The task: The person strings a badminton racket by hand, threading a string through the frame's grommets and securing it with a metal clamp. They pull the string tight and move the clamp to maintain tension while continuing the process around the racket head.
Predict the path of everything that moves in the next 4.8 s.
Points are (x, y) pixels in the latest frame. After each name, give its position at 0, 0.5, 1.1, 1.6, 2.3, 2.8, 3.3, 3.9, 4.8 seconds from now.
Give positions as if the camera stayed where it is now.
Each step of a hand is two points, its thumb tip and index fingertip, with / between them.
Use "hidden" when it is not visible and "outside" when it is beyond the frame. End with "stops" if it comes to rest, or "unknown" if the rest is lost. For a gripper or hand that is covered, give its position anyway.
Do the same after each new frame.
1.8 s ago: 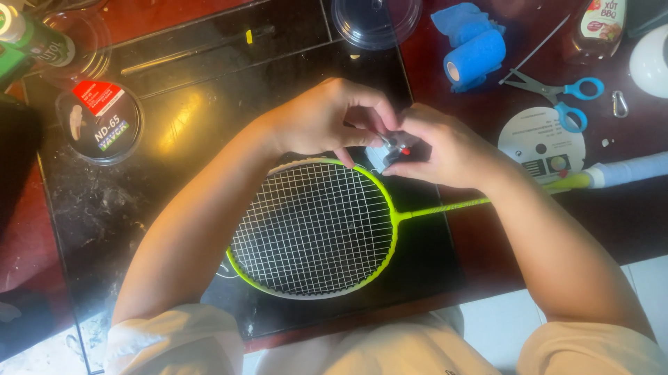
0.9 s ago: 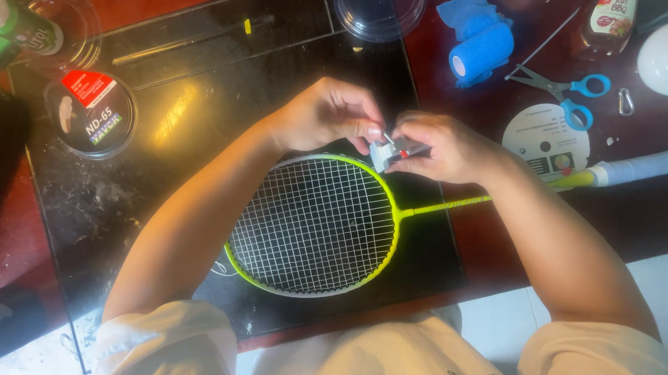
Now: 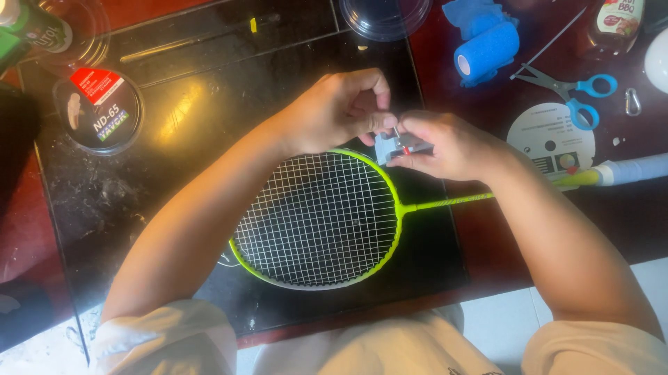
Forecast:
neon yellow badminton racket: (400, 210) (397, 215) (395, 215) (404, 217) (408, 215) (410, 209) (420, 199) stops
gray metal clamp with red-tipped handle: (396, 147) (413, 155) (419, 155) (432, 154) (447, 149) (448, 151) (450, 135) (459, 126) (460, 124)
white racket string: (227, 258) (143, 270) (145, 257) (153, 251) (148, 256) (134, 264) (160, 272) (147, 273) (149, 272)
left hand: (392, 123)/(383, 114) (309, 153)/(289, 159) (306, 152)/(283, 158) (312, 176)/(285, 180) (312, 175)/(290, 178) (296, 162)/(299, 152) (261, 223)/(251, 220) (264, 248)/(260, 246) (247, 248)/(255, 231)
right hand: (397, 167)/(396, 138) (412, 169)/(419, 153) (420, 170)/(423, 155) (437, 169)/(431, 149) (450, 166)/(450, 144) (450, 166)/(450, 146) (448, 151)/(450, 130) (456, 140)/(460, 124) (454, 139)/(463, 124)

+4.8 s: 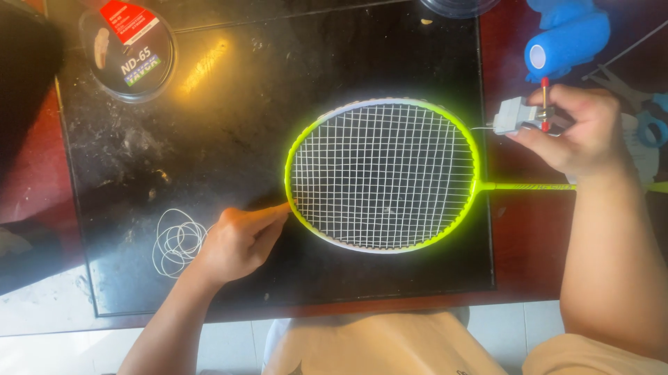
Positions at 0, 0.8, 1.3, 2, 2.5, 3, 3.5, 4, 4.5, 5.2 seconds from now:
neon yellow badminton racket: (478, 186) (478, 186) (478, 186) (478, 186) (478, 186) (478, 186) (470, 192) (471, 210) (467, 200) (474, 191)
gray metal clamp with red-tipped handle: (524, 116) (535, 118) (520, 125) (540, 137) (548, 131) (537, 131) (524, 100) (516, 104) (526, 85) (526, 85)
white racket string: (179, 243) (173, 232) (175, 211) (190, 234) (190, 234) (190, 234) (190, 234) (190, 234) (186, 215) (224, 175)
blue grip tape roll: (567, 44) (567, 44) (567, 44) (567, 44) (567, 44) (567, 44) (565, 42) (579, 41) (584, 35) (584, 35)
left hand: (278, 224)/(289, 207) (265, 220)/(276, 208) (275, 225)/(284, 191) (524, 112)/(522, 106) (549, 123)/(576, 105) (573, 110)/(575, 74) (414, 121)/(408, 114) (413, 148)/(404, 141) (413, 142)/(407, 132) (418, 135)/(412, 123)
right hand: (514, 131)/(527, 116) (533, 128)/(547, 115) (523, 135)/(536, 129) (510, 140)/(518, 128) (515, 140)/(518, 102) (512, 142)/(524, 103) (515, 105)/(530, 89) (521, 95)/(547, 84) (449, 144)/(444, 141) (474, 154)/(470, 140)

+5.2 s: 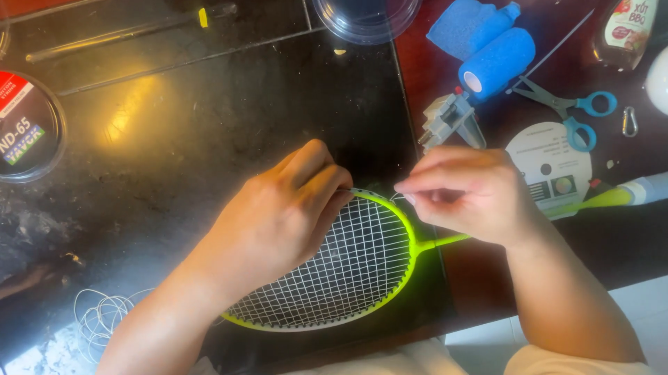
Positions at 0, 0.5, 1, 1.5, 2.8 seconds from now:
white racket string: (104, 319) (124, 283) (120, 286) (111, 298) (99, 311)
right hand: (411, 198)/(404, 186) (404, 195)/(408, 184) (401, 195)/(404, 184) (401, 196)/(401, 192) (410, 180)/(403, 176)

